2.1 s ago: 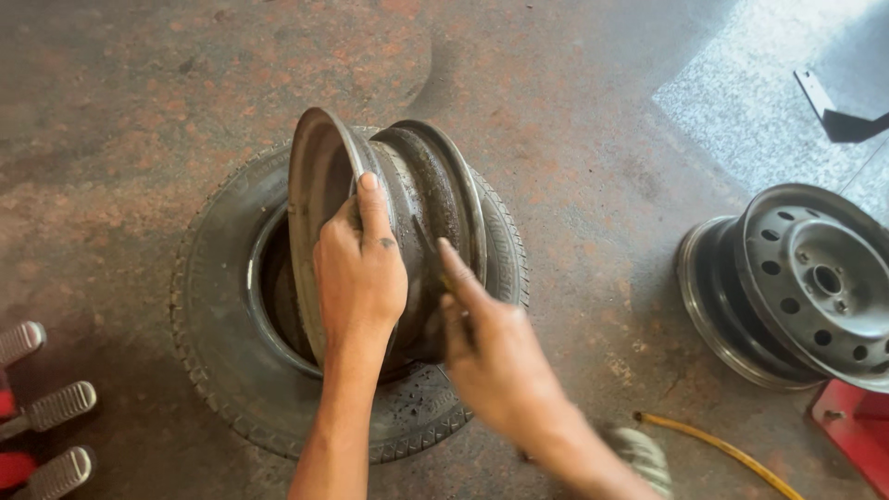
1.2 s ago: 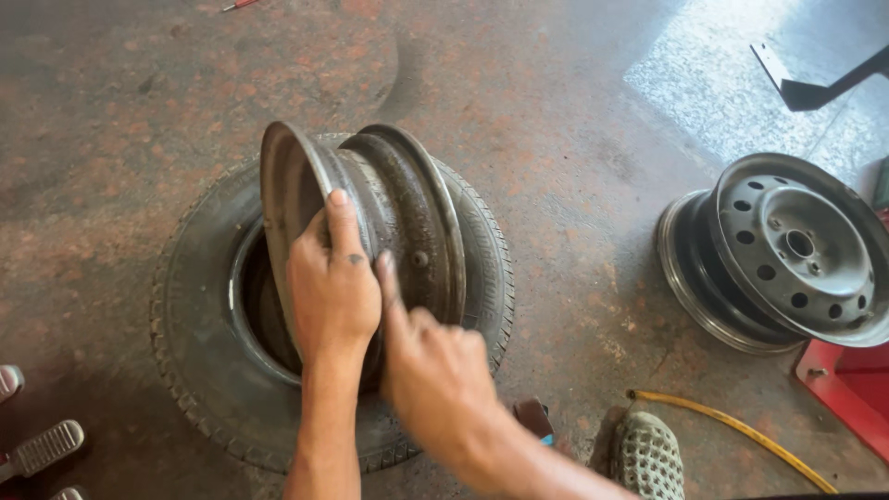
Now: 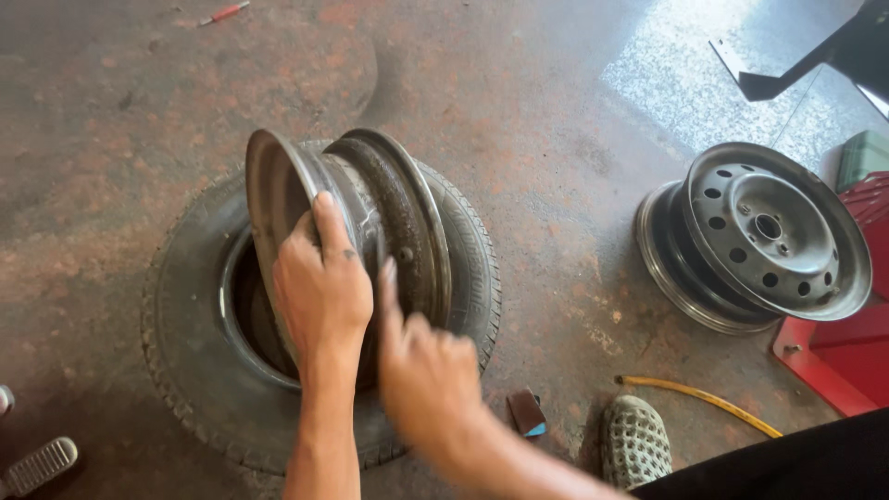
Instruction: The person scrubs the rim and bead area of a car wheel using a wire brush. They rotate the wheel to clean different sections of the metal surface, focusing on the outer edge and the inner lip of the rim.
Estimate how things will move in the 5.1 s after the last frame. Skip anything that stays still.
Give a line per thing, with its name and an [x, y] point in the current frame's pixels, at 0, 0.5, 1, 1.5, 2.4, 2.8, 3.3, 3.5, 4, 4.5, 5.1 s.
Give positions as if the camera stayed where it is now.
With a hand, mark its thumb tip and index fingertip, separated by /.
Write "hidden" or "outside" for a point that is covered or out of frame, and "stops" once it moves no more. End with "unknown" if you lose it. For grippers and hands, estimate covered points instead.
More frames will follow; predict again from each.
rusty steel wheel rim: [350, 258] [359, 239] [362, 257] [353, 250] [340, 243] [340, 243] [333, 244] [333, 246] [340, 245] [344, 250] [346, 238]
yellow-handled scraper blade: [406, 298] [422, 276] [427, 251] [427, 274] [437, 173] [461, 243] [455, 201] [454, 214] [452, 246] [456, 212] [439, 223]
left hand: [323, 185]/[340, 199] [379, 275]/[374, 306] [372, 230]/[380, 252] [360, 228]/[368, 252] [353, 187]/[346, 211] [356, 191]/[351, 215] [358, 196]/[352, 221] [351, 196]/[348, 222] stops
right hand: [397, 352]/[392, 276] [426, 316]/[421, 234] [439, 298]/[419, 221] [454, 306]/[413, 244] [415, 172]/[426, 172] [412, 228]/[441, 234] [412, 209]/[452, 222] [415, 254]/[448, 260] [480, 252]/[409, 233] [474, 206]/[414, 202] [453, 246]/[432, 199]

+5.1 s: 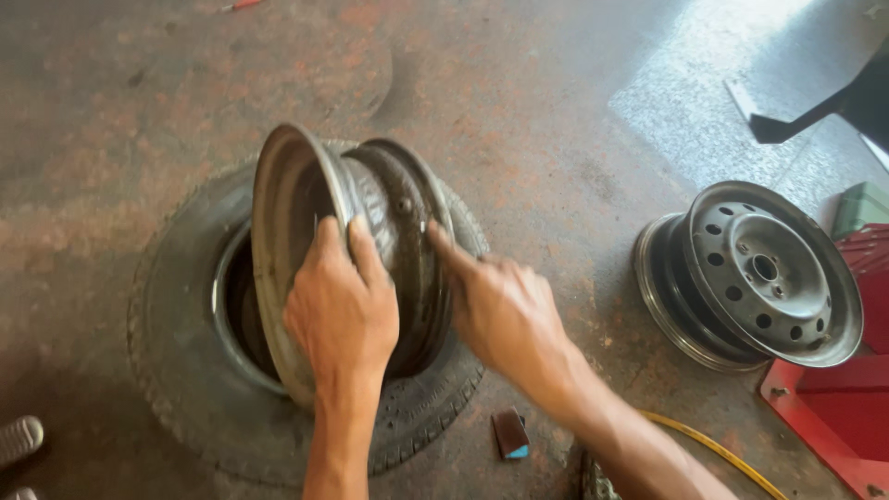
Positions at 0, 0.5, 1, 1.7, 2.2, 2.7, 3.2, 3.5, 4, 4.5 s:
yellow-handled scraper blade: [447, 253] [451, 222] [449, 189] [448, 146] [442, 184] [444, 182] [446, 181] [452, 217] [413, 294] hidden
left hand: [363, 224]/[352, 247] [361, 234]/[351, 259] [365, 237]/[356, 260] [366, 225]/[362, 253] [367, 223]/[363, 253] [371, 231]/[363, 259] [403, 282]/[388, 311] [391, 291]/[379, 324] [337, 306]/[356, 341] [356, 334]/[346, 366]
right hand: [460, 278]/[442, 227] [467, 267]/[433, 206] [443, 231]/[422, 189] [438, 139]/[444, 147] [421, 177]/[450, 185] [395, 183]/[436, 174] [429, 184]/[452, 183] [428, 214]/[468, 215] [412, 297]/[398, 249] [384, 321]/[396, 320]

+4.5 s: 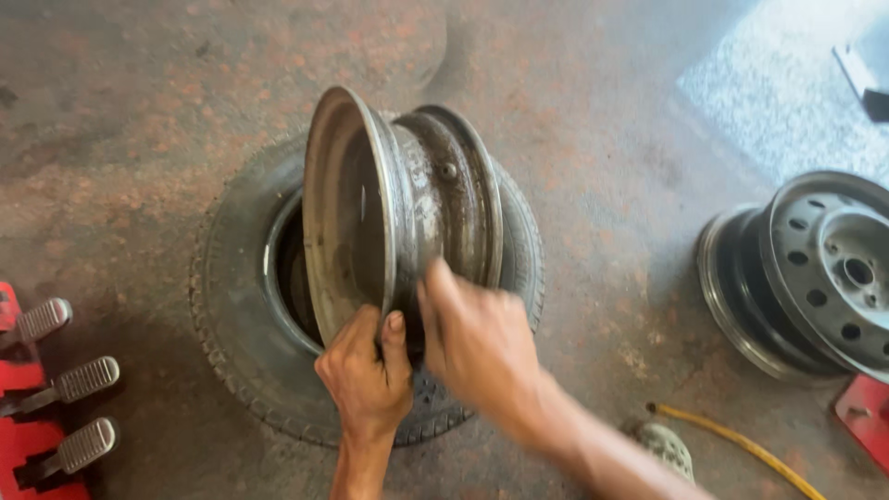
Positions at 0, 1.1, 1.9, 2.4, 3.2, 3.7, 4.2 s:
rusty steel wheel rim: [401, 222] [403, 231] [398, 230] [398, 238] [397, 245] stops
yellow-handled scraper blade: hidden hidden hidden hidden [399, 157] [410, 231] [446, 289]
left hand: [398, 303]/[386, 333] [346, 226]/[386, 269] [351, 234]/[382, 276] [345, 237]/[380, 285] [356, 242]/[386, 282] [352, 235]/[385, 260] [371, 265]/[377, 297]
right hand: [425, 292]/[437, 292] [401, 255]/[398, 222] [403, 208]/[395, 174] [399, 250]/[391, 228] [395, 157]/[410, 151] [406, 229]/[422, 234] [436, 300]/[433, 304]

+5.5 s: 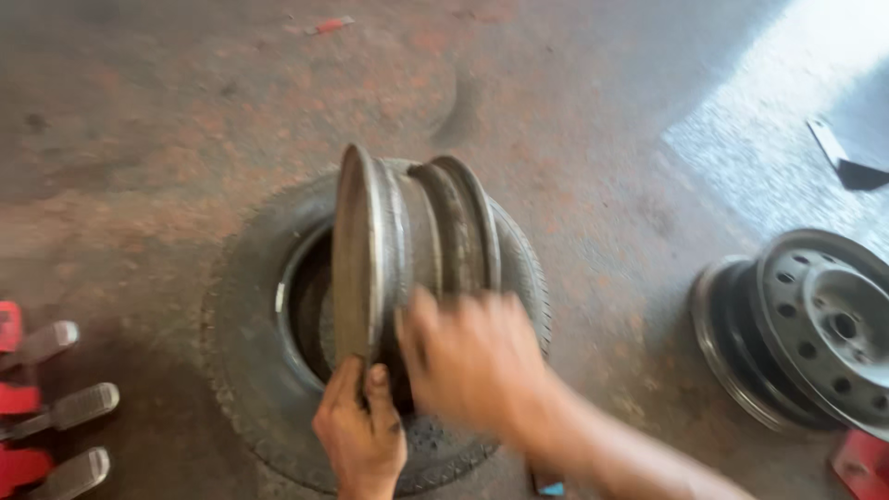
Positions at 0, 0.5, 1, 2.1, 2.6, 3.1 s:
yellow-handled scraper blade: hidden [475, 495] outside stops
brown and blue sandpaper piece: [547, 481] [547, 481] [603, 431] [455, 297] [428, 185] [449, 270]
left hand: [380, 356]/[371, 373] [383, 269]/[316, 233] unknown
right hand: [412, 323]/[435, 324] [497, 487]/[509, 478] [573, 458]/[576, 432] [402, 372]/[418, 327] [394, 292]/[411, 231] [384, 385]/[413, 313]

